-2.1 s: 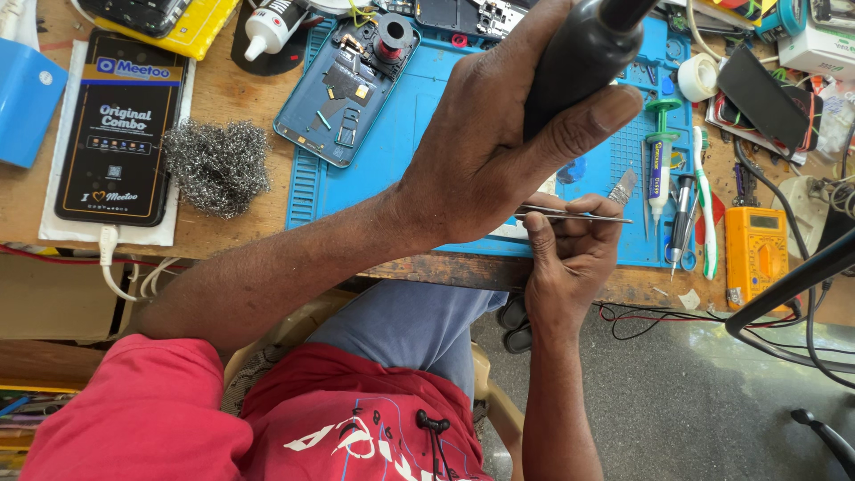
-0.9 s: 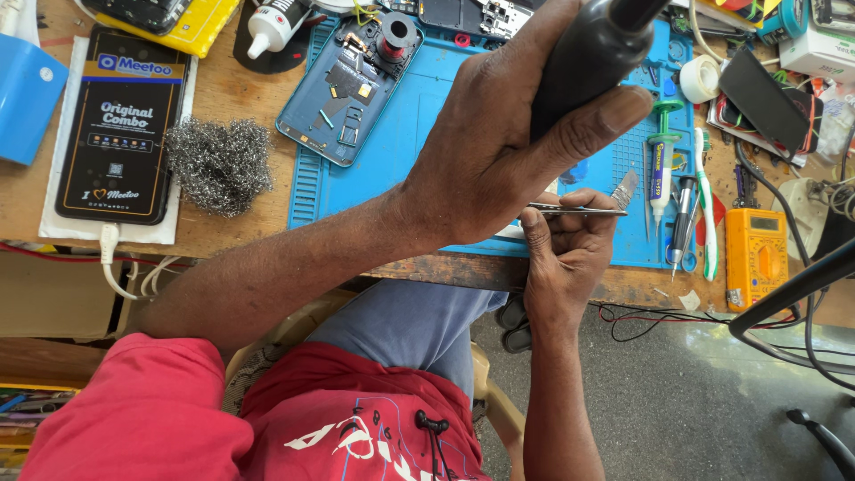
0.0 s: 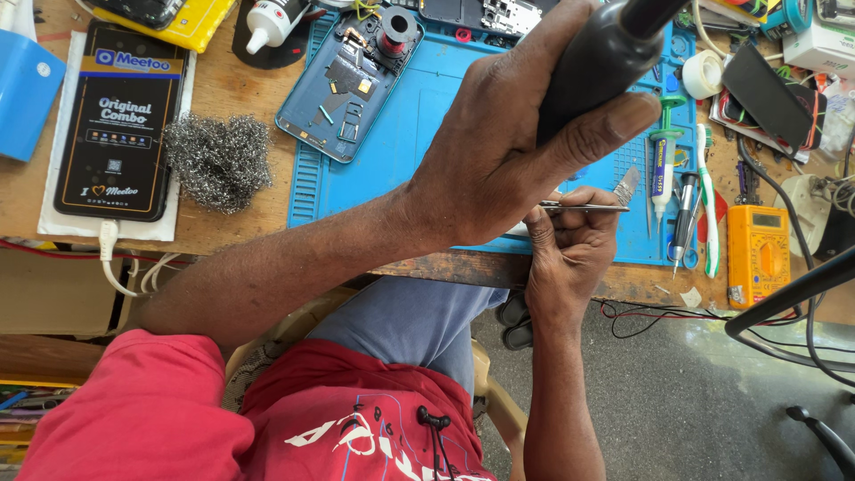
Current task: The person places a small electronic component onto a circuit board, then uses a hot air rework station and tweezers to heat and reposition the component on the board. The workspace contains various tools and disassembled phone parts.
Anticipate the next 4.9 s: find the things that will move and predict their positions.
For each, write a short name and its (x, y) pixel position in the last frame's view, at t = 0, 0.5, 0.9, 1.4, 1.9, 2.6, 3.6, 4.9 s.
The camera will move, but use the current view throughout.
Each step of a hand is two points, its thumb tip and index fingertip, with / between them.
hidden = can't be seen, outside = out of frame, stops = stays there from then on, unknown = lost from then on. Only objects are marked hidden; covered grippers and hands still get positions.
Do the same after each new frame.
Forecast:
left hand: (603, 139)/(610, 49) (605, 136)/(610, 48) (602, 123)/(609, 40) (608, 133)/(613, 47) (602, 139)/(613, 36) (605, 134)/(614, 35) (633, 119)/(601, 70) (608, 136)/(617, 41)

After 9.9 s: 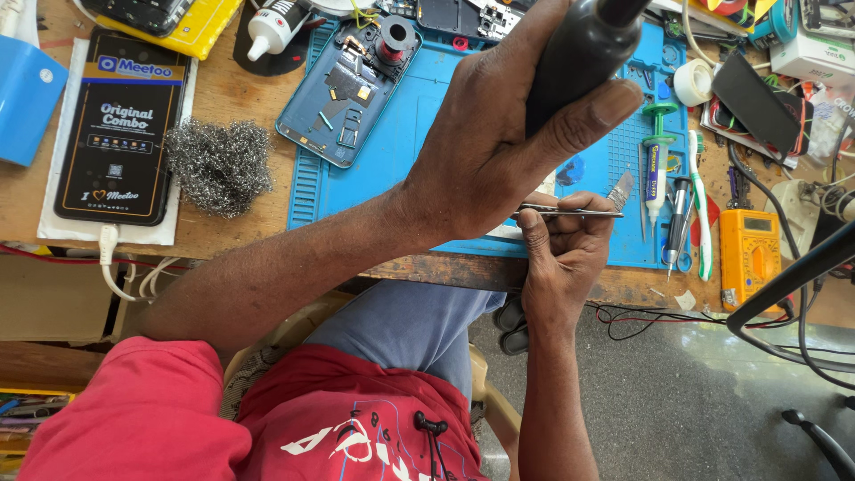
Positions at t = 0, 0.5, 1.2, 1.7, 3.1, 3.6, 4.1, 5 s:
right hand: (526, 215)/(564, 202) (523, 209)/(565, 195) (521, 197)/(565, 182) (525, 210)/(563, 199) stops

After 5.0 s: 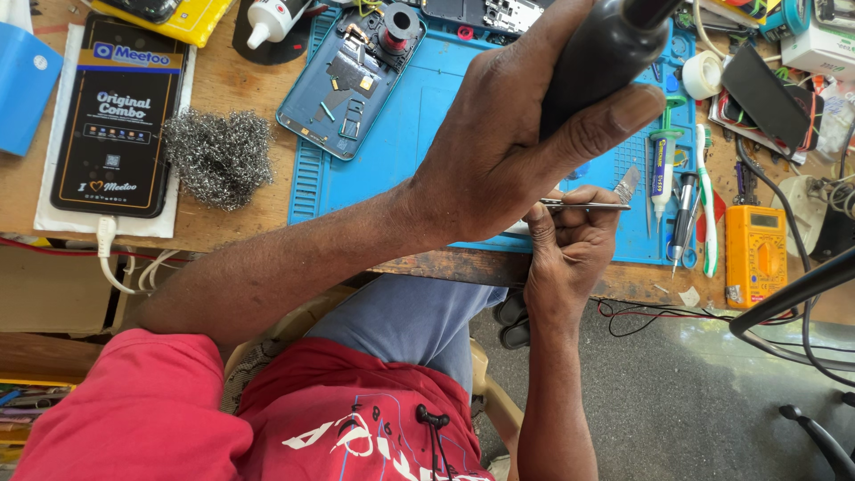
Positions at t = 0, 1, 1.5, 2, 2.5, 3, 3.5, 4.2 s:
left hand: (606, 136)/(616, 41) (610, 129)/(618, 47) (607, 128)/(617, 49) (619, 118)/(612, 39) (612, 120)/(608, 54) (616, 127)/(613, 38) (608, 130)/(620, 40) (607, 118)/(616, 45)

